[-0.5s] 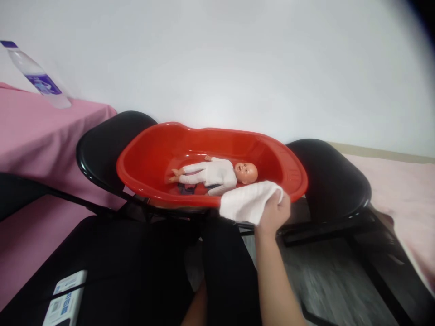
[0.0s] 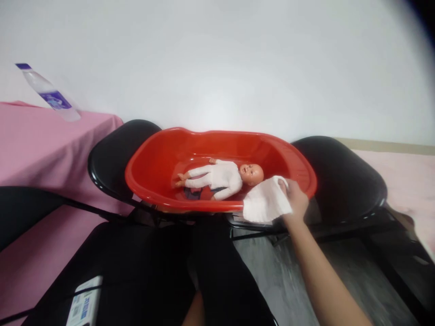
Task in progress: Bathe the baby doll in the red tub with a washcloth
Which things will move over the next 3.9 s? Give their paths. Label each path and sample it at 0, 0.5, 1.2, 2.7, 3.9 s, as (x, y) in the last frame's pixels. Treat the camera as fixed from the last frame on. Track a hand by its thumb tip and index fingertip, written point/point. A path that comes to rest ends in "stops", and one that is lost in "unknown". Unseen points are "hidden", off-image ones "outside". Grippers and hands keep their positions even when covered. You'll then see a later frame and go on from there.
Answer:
white washcloth: (266, 201) (257, 199) (271, 152) (247, 165) (253, 172)
right hand: (280, 181)/(280, 181) (274, 183)/(272, 183) (279, 141)/(275, 146) (248, 165)/(250, 171) (247, 167)/(246, 167)

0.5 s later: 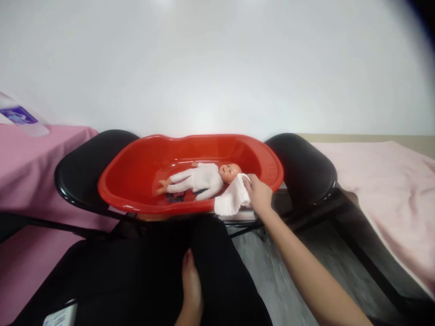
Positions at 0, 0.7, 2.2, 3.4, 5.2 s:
white washcloth: (233, 197) (244, 152) (227, 166) (232, 172) hidden
right hand: (245, 179)/(246, 180) (249, 141)/(248, 146) (227, 166)/(230, 171) (225, 168)/(225, 168) unknown

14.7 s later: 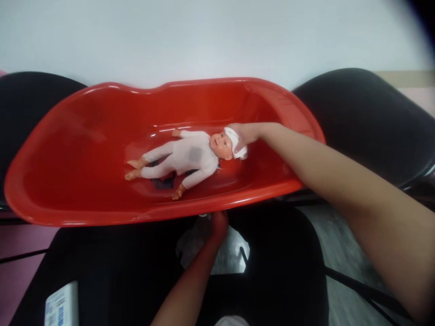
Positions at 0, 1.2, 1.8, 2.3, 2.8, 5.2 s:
white washcloth: hidden (235, 146) (235, 146) (238, 150) (237, 147) (227, 156)

